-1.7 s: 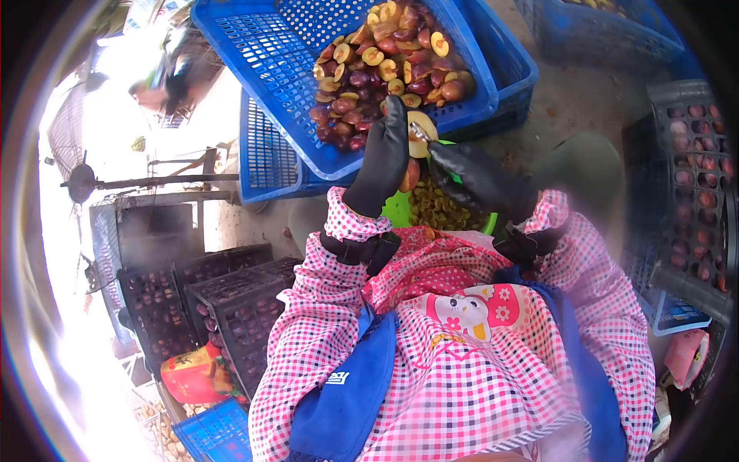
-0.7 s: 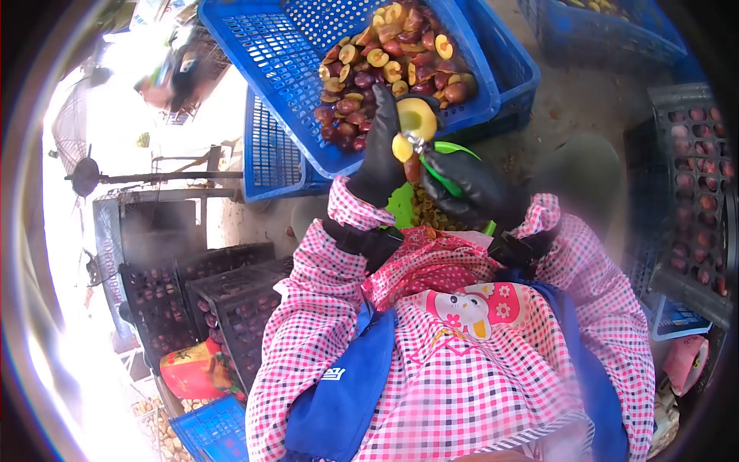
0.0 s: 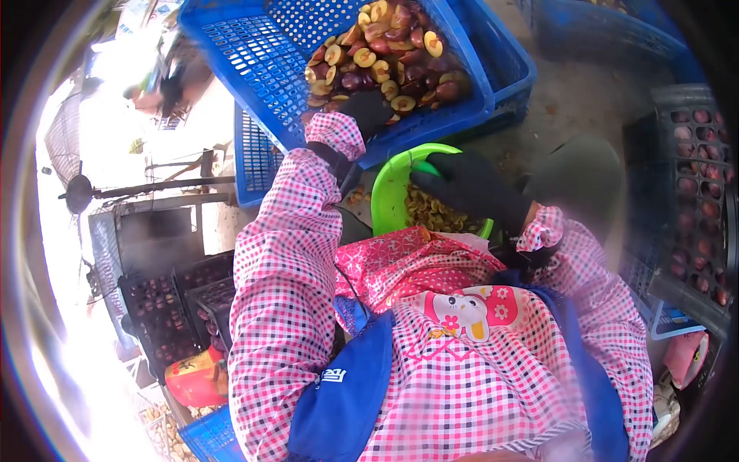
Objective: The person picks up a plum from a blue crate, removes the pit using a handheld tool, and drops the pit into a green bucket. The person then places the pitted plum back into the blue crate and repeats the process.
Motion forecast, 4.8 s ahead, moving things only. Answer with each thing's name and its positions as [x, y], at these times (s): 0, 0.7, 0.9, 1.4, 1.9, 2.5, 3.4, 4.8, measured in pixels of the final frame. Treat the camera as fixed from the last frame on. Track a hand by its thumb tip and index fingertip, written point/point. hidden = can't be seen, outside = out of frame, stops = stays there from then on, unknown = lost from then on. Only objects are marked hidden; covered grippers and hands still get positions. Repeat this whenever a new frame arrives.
green-handled pitting tool: [423, 167] [425, 143] [425, 145] [430, 168] [411, 199] [431, 134] [426, 153] [427, 133]
plum half: hidden hidden hidden hidden hidden [407, 119] [412, 144] hidden
plum half: hidden hidden hidden hidden hidden [386, 149] [401, 180] hidden
left hand: [387, 120]/[382, 110] [401, 122]/[416, 108] [382, 111]/[418, 110] [374, 104]/[428, 118] [386, 109]/[391, 92] [392, 112]/[412, 112] [385, 105]/[420, 132] [374, 108]/[402, 98]
right hand: [416, 181]/[420, 174] [425, 157]/[428, 148] [421, 157]/[424, 153] [427, 156]/[432, 195] [413, 213]/[422, 204] [428, 148]/[437, 149] [422, 162]/[428, 180] [425, 145]/[436, 147]

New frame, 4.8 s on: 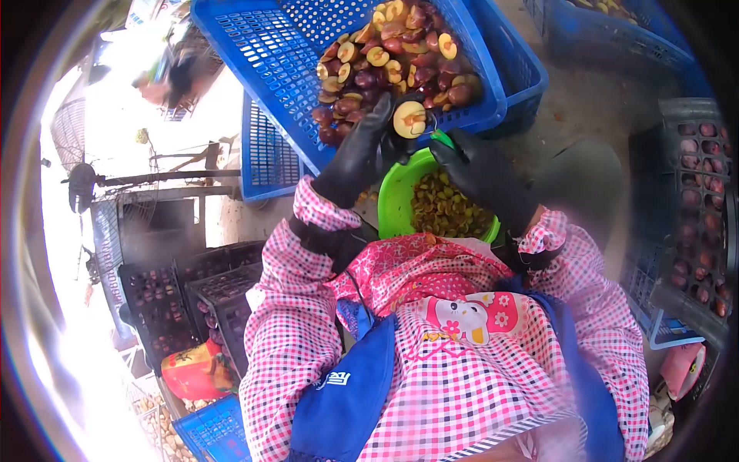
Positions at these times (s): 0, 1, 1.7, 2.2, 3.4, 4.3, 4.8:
green-handled pitting tool: [439, 135] [432, 148] [419, 176] [433, 169] [442, 140] [433, 179] [435, 142]
plum half: [410, 119] [414, 134] [390, 97] hidden hidden hidden hidden
plum half: hidden hidden hidden hidden [426, 128] [415, 117] hidden
left hand: [387, 108]/[415, 100] [400, 117]/[429, 124] [363, 70]/[406, 91] [423, 77]/[422, 68] [397, 100]/[432, 115] [373, 91]/[430, 111] [424, 150]/[413, 116]
right hand: [436, 147]/[447, 150] [429, 161]/[436, 164] [433, 181]/[435, 208] [432, 177]/[429, 171] [440, 150]/[444, 155] [438, 170]/[442, 211] [424, 166]/[430, 127]

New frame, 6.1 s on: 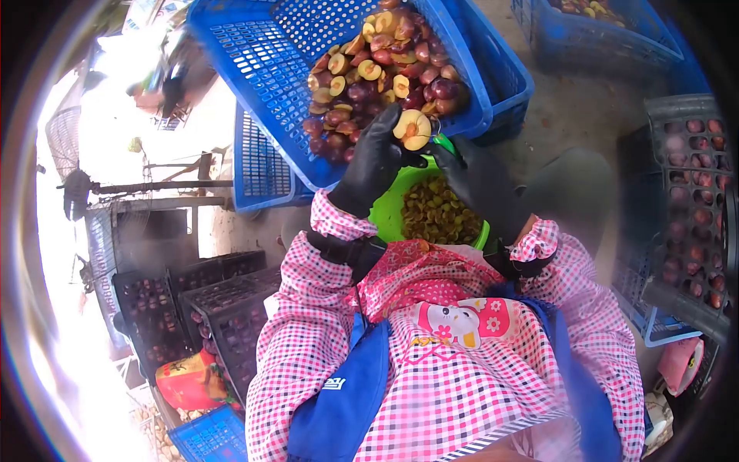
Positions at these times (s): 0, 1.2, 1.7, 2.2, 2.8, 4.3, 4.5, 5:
green-handled pitting tool: [440, 140] [413, 189] [457, 122] [434, 148] [428, 158] [435, 140] [432, 142] [424, 157]
plum half: [412, 129] [396, 105] hidden hidden hidden hidden hidden hidden
plum half: hidden hidden [426, 79] [413, 132] [415, 146] hidden hidden hidden
plum half: hidden hidden [411, 108] [408, 169] [407, 183] hidden hidden hidden
plum half: hidden hidden hidden hidden hidden [394, 108] [407, 126] [406, 145]
left hand: [413, 136]/[421, 113] [356, 63]/[412, 72] [434, 100]/[448, 84] [375, 109]/[424, 116] [386, 114]/[424, 133] [394, 101]/[397, 94] [391, 105]/[420, 99] [378, 119]/[413, 121]
right hand: [436, 154]/[447, 154] [416, 199]/[414, 211] [451, 133]/[450, 136] [431, 159]/[438, 161] [426, 164]/[421, 167] [429, 156]/[435, 162] [431, 157]/[438, 160] [420, 169]/[428, 165]

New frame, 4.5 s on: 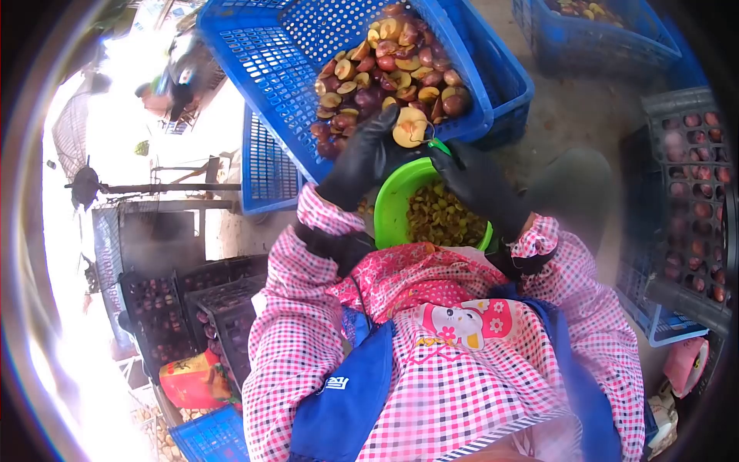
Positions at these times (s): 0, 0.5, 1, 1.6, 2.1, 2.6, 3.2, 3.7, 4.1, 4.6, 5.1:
green-handled pitting tool: [435, 143] [427, 158] [428, 176] [416, 188] [445, 132] [435, 154] [430, 160] [431, 181] [407, 206] [419, 168] [431, 144]
plum half: [410, 127] [410, 146] [418, 144] hidden hidden hidden hidden hidden hidden hidden hidden
plum half: hidden hidden hidden hidden [420, 108] [418, 141] [415, 146] [417, 148] hidden hidden hidden
plum half: hidden hidden hidden hidden [397, 137] [414, 171] [410, 181] [408, 183] hidden hidden hidden
left hand: [394, 107]/[423, 102] [382, 121]/[416, 123] [382, 117]/[428, 126] [419, 81]/[413, 83] [413, 142]/[415, 110] [396, 116]/[423, 125] [385, 117]/[425, 137] [387, 119]/[430, 139] [276, 101]/[260, 99] [396, 117]/[393, 102] [378, 110]/[407, 123]
right hand: [434, 158]/[441, 161] [424, 169]/[432, 166] [425, 166]/[428, 199] [410, 202]/[410, 200] [436, 143]/[440, 145] [432, 164]/[437, 161] [425, 170]/[430, 171] [432, 168]/[440, 208] [412, 213]/[415, 230] [417, 181]/[416, 185] [428, 157]/[437, 161]

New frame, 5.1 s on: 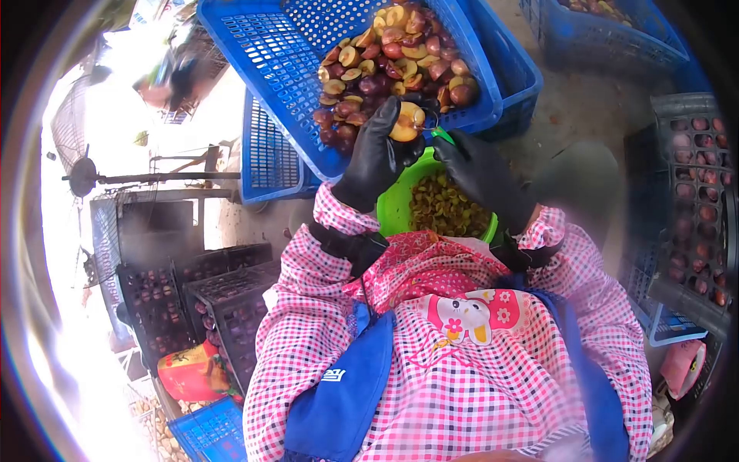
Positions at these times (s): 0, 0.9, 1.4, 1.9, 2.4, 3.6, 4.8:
green-handled pitting tool: [439, 133] [429, 156] [433, 180] [416, 197] [433, 147] stops
plum half: [405, 121] [416, 140] [421, 146] hidden hidden hidden hidden
left hand: [385, 96]/[415, 110] [386, 103]/[423, 125] [397, 105]/[430, 140] [267, 81]/[251, 80] [468, 96]/[466, 92] [400, 91]/[437, 114] [378, 95]/[431, 105]
right hand: [436, 145]/[444, 150] [427, 161]/[430, 170] [432, 170]/[447, 208] [416, 208]/[422, 225] [435, 162]/[430, 176] [437, 155]/[441, 164] [431, 157]/[434, 165]

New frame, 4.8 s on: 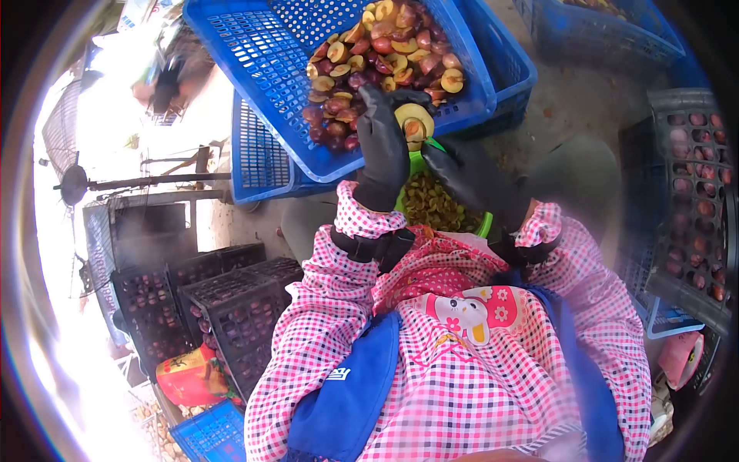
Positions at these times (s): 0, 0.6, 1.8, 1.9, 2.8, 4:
green-handled pitting tool: [431, 142] [417, 191] [423, 152] [424, 153] [419, 191] [439, 130]
plum half: [413, 122] [394, 86] hidden hidden hidden hidden
left hand: [368, 91]/[423, 100] [376, 43]/[405, 59] [375, 125]/[413, 137] [378, 124]/[414, 136] [354, 115]/[411, 129] [397, 104]/[418, 115]
right hand: [424, 153]/[427, 161] [421, 193]/[418, 197] [423, 168]/[434, 162] [421, 168]/[428, 161] [417, 182]/[422, 212] [434, 144]/[440, 148]

